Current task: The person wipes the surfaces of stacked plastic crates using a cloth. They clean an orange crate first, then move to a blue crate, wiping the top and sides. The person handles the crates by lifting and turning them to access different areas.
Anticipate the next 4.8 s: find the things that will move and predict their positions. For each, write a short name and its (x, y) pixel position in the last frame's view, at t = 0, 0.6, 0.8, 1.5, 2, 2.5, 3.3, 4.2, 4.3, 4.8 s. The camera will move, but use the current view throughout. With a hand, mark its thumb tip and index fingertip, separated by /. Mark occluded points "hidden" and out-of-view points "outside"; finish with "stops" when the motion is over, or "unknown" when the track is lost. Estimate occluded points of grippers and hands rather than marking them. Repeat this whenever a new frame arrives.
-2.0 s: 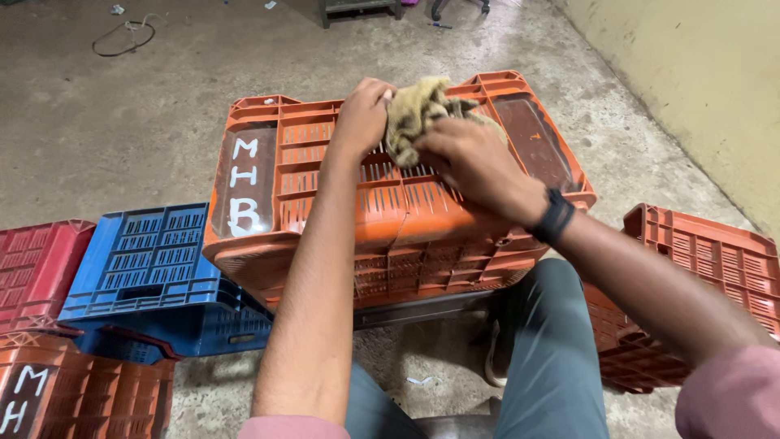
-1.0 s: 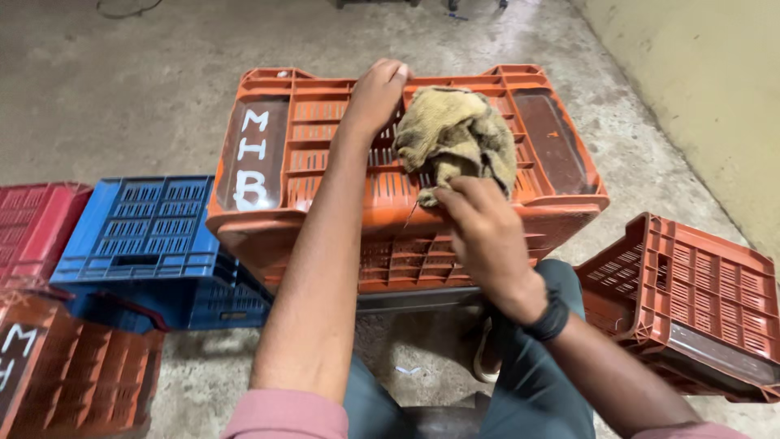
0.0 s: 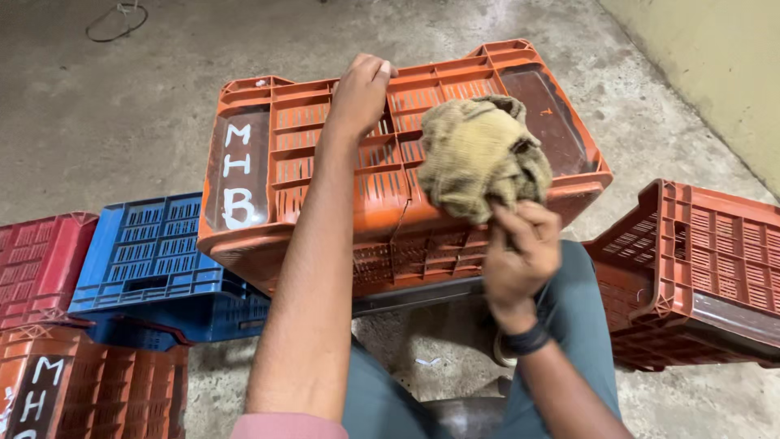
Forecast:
orange plastic crate marked MHB: (402, 174) (403, 172) (408, 173) (404, 170) (403, 169) (402, 173) (396, 176) (394, 177) (393, 181) (388, 180)
dirty yellow cloth: (484, 156) (480, 158) (426, 161) (412, 134) (413, 134) (439, 122) (502, 112) (523, 102) (530, 107) (512, 88)
left hand: (383, 66)/(390, 75) (383, 66)/(388, 78) (383, 65)/(390, 76) (374, 39)/(398, 70) (362, 32)/(400, 64) (373, 43)/(410, 73) (368, 47)/(401, 79) (400, 64)/(404, 82) (401, 66)/(404, 80) (400, 77)/(398, 70)
right hand: (495, 218)/(498, 208) (494, 221)/(498, 203) (410, 236)/(408, 214) (386, 205)/(358, 188) (364, 205)/(342, 188) (511, 145)/(513, 131) (579, 118)/(577, 104) (594, 134)/(600, 127) (603, 142)/(606, 132) (576, 103)/(573, 93)

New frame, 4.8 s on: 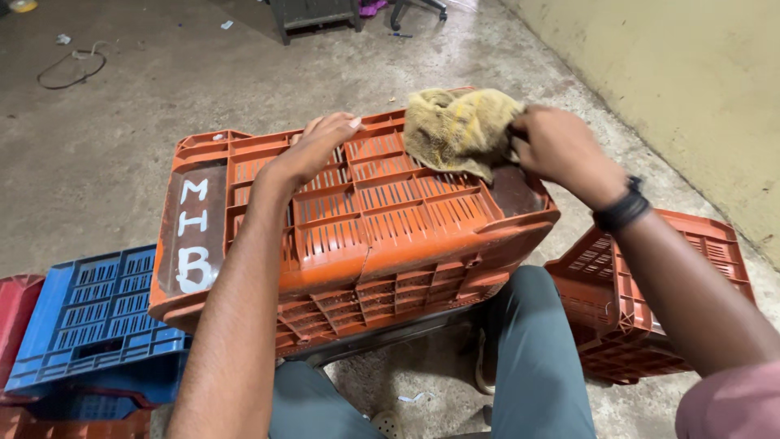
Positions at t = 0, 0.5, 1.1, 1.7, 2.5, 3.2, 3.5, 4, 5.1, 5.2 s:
dirty yellow cloth: (461, 130) (444, 145) (385, 126) (372, 142) (416, 206) (416, 199) (407, 176) (358, 145) (339, 151) (344, 161)
left hand: (356, 128)/(355, 120) (359, 129)/(353, 122) (336, 111)/(340, 112) (334, 112)/(353, 125) (325, 101)/(326, 99) (332, 135)/(323, 126) (327, 140)/(321, 121) (323, 163)/(315, 129) (301, 176)/(317, 124) (295, 177)/(317, 127)
right hand: (518, 141)/(515, 132) (476, 175)/(470, 148) (408, 151)/(388, 135) (393, 152)/(367, 132) (449, 250)/(414, 222) (438, 230)/(413, 209) (433, 205)/(410, 177) (387, 156)/(357, 135) (374, 157)/(343, 143) (386, 182)/(355, 167)

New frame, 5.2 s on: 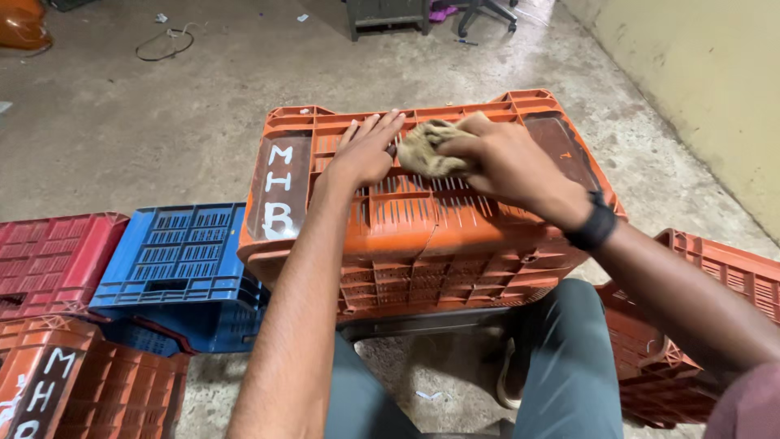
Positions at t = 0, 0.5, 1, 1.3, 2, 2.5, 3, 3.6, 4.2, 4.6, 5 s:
orange plastic crate marked MHB: (429, 207) (431, 207) (434, 207) (432, 211) (437, 209) (445, 210) stops
dirty yellow cloth: (433, 148) (420, 154) (414, 149) (407, 178) (408, 148) (430, 204) (361, 158) (356, 154) (320, 128) (303, 153) (268, 200)
left hand: (373, 160)/(400, 115) (392, 151)/(402, 117) (392, 152)/(405, 117) (393, 150)/(405, 118) (389, 143)/(402, 119) (377, 161)/(379, 126) (325, 141)/(324, 120) (268, 100)/(273, 95) (228, 104)/(262, 94) (209, 106)/(263, 98) (188, 107)/(261, 94)
right hand: (468, 173)/(442, 155) (447, 161)/(425, 135) (434, 168)/(417, 149) (429, 196)/(409, 172) (425, 172)/(405, 149) (454, 232)/(427, 202) (367, 155)/(353, 135) (361, 173)/(339, 156) (283, 124)/(271, 111) (287, 188)/(274, 182) (281, 210)/(255, 209)

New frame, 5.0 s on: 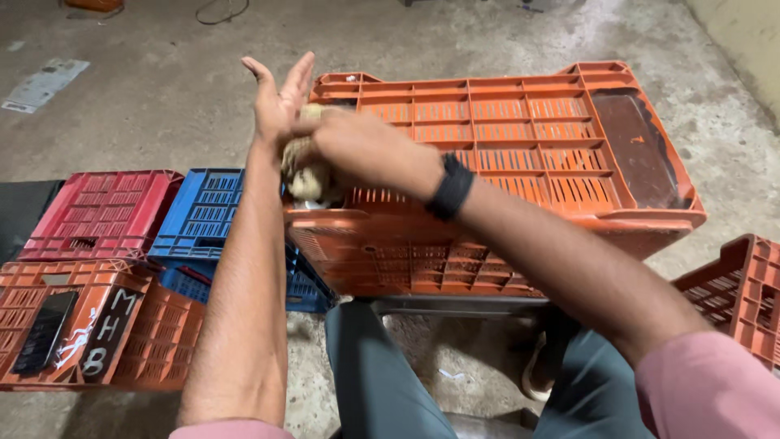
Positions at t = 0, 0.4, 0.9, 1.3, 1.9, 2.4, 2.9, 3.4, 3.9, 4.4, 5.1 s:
orange plastic crate marked MHB: (490, 183) (494, 184) (495, 185) (488, 186) (489, 185) (482, 179) (475, 184) (495, 184) (514, 175) (476, 135) (528, 205)
dirty yellow cloth: (311, 159) (330, 114) (349, 162) (398, 141) (428, 114) (571, 200) (690, 260) (725, 225) (577, 249) (540, 249) hidden
left hand: (241, 60)/(311, 52) (280, 60)/(324, 56) (334, 79)/(341, 77) (366, 103)/(355, 78) (357, 103)/(357, 79) (351, 92)/(350, 64) (295, 260)/(302, 235) (332, 259)/(320, 247) (374, 224)/(361, 244) (519, 220)/(496, 229) (651, 298)/(654, 305)
right hand: (322, 169)/(297, 165) (335, 116)/(322, 111) (361, 200)/(335, 186) (426, 157)/(403, 133) (456, 134)/(439, 115) (623, 248)/(585, 213) (689, 291)/(712, 280) (713, 261)/(754, 228) (580, 301)/(585, 261) (535, 278)/(555, 241) (545, 295)/(540, 300)

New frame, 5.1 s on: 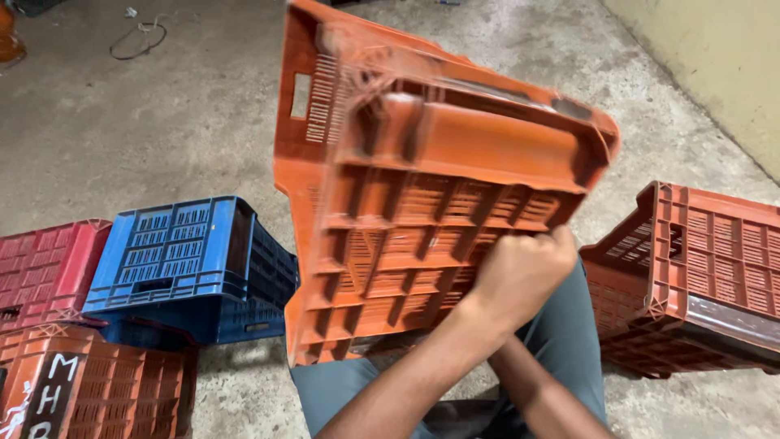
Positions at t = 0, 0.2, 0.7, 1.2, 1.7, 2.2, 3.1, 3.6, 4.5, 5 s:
orange plastic crate marked MHB: (433, 189) (425, 181) (441, 152) (483, 150) (704, 123) outside outside outside outside outside
dirty yellow cloth: hidden hidden hidden hidden hidden hidden (496, 319) (486, 318) (491, 325) (456, 326)
blue plastic crate: (191, 271) (191, 271) (191, 271) (191, 271) (191, 271) (191, 271) (191, 271) (191, 271) (191, 271) (164, 298)
left hand: (543, 250)/(545, 256) (519, 289)/(527, 285) (467, 287)/(469, 280) (508, 153)/(492, 141) (692, 125)/(711, 106) outside outside outside (253, 249)/(256, 276) (160, 306)/(170, 304)
right hand: (468, 269)/(466, 274) (463, 271)/(460, 276) (493, 285)/(502, 298) (462, 235)/(445, 230) (610, 180)/(591, 165) (691, 261)/(671, 240) (640, 294)/(624, 274) (572, 330)/(555, 313) (520, 336)/(502, 324) (486, 330)/(467, 324)

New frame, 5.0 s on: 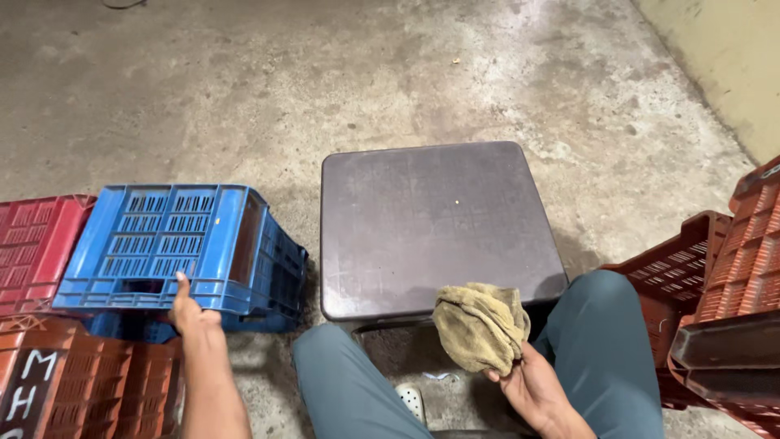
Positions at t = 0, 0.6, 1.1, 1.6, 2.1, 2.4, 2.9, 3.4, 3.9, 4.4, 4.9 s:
dirty yellow cloth: (480, 326) (494, 310) (604, 135) (638, 117) (620, 116) (639, 130) (710, 143) (433, 174) (456, 100) (342, 110) (283, 128)
blue plastic crate: (183, 259) (154, 188) (302, 121) (396, 174) (417, 183) (427, 188) (438, 199) (448, 191) (449, 194) (454, 189) (461, 180)
left hand: (180, 270)/(189, 267) (89, 264)/(98, 230) (235, 291)/(244, 232) (334, 274)/(335, 257) (315, 274)/(324, 270) (310, 275)/(319, 268) (196, 227)/(224, 203) (388, 174)/(391, 135) (404, 181)/(396, 146) (399, 180)/(391, 160) (405, 181)/(405, 157)
right hand: (512, 333)/(492, 325) (531, 320)/(509, 308) (618, 152)/(598, 139) (660, 122)/(638, 109) (638, 108)/(616, 110) (658, 123)/(635, 125) (719, 138)/(732, 122) (445, 197)/(428, 155) (469, 97)/(466, 70) (352, 113)/(336, 90) (294, 155)/(261, 132)

